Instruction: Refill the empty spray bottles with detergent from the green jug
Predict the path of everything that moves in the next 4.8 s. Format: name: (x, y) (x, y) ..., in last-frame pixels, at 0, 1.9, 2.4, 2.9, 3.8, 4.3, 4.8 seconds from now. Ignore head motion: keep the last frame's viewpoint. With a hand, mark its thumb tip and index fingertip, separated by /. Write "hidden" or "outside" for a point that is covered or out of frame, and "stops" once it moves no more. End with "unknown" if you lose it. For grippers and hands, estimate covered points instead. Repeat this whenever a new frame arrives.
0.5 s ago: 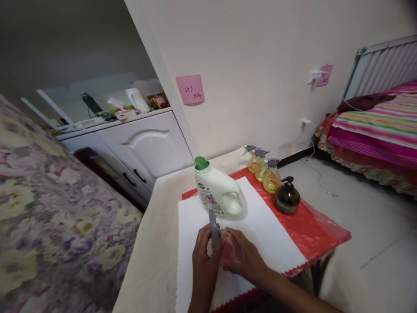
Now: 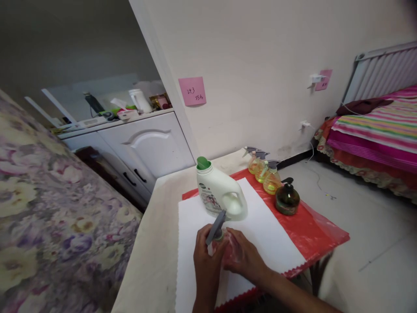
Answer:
pink translucent spray bottle: hidden (227, 253) (227, 250) (227, 250) (221, 253) (245, 253) (308, 219)
gray trigger spray head: (216, 228) (219, 233) (219, 230) (219, 232) (206, 243) (237, 230) (312, 195)
left hand: (224, 238)/(215, 227) (217, 241)/(211, 230) (221, 237)/(217, 229) (221, 236)/(221, 229) (210, 246)/(210, 232) (217, 247)/(215, 228) (217, 248)/(213, 241)

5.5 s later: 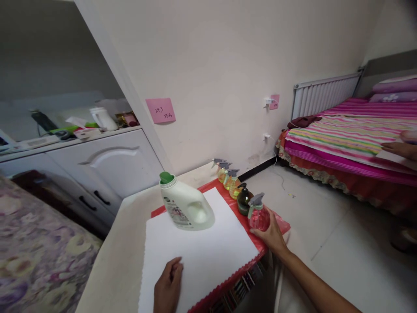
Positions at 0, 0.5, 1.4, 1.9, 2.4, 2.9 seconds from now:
pale green detergent jug: (185, 205) (185, 205) (185, 205) (185, 205) (185, 213) (184, 221)
left hand: (183, 264)/(181, 260) (180, 267)/(180, 262) (179, 270)/(181, 267) (178, 270)/(181, 268) (175, 272)/(180, 270) (175, 273)/(180, 271)
right hand: (253, 227)/(265, 205) (253, 228)/(265, 207) (263, 230)/(274, 211) (226, 234)/(226, 225) (190, 213)/(192, 209) (183, 229)/(189, 222)

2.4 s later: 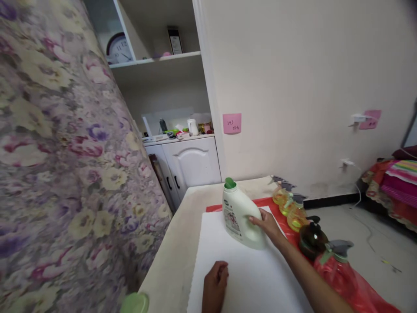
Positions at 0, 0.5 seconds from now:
pale green detergent jug: (242, 217) (245, 225)
right hand: (250, 219)/(250, 215) (248, 231)/(251, 228)

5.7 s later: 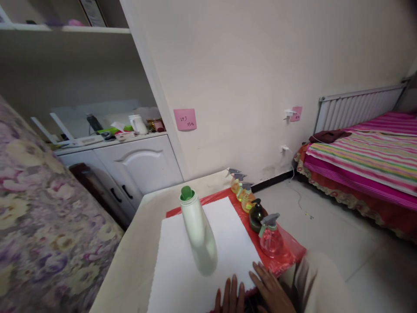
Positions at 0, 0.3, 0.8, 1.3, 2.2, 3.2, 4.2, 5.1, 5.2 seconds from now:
left hand: (242, 300)/(242, 284) (243, 302)/(242, 285) (242, 301)/(242, 285) (242, 301)/(242, 284) (242, 301)/(243, 283) (248, 292)/(248, 264) (243, 283)/(243, 262) (234, 285)/(233, 264) (235, 285)/(233, 264)
right hand: (268, 303)/(248, 274) (270, 304)/(250, 275) (268, 300)/(250, 275) (269, 301)/(250, 274) (268, 302)/(250, 274) (257, 281)/(250, 263) (242, 258)/(238, 242) (236, 265)/(235, 245) (236, 265)/(235, 246)

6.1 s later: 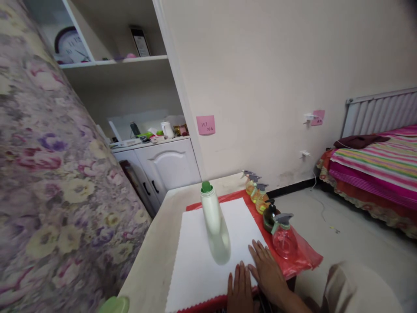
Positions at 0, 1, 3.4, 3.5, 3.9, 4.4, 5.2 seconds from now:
right hand: (250, 265)/(249, 246) (249, 266)/(247, 250) (258, 275)/(251, 252) (261, 269)/(253, 246) (263, 267)/(258, 236) (265, 267)/(262, 228) (264, 241)/(274, 206)

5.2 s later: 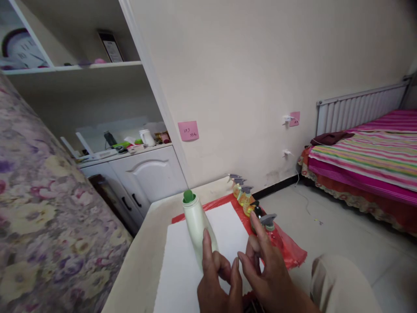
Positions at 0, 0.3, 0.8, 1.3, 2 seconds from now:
left hand: (233, 258)/(200, 234) (233, 251)/(201, 229) (231, 244)/(203, 224) (225, 242)/(203, 223) (224, 246)/(200, 224)
right hand: (245, 252)/(252, 214) (245, 249)/(251, 213) (245, 241)/(251, 207) (246, 240)/(250, 207) (249, 241)/(252, 207)

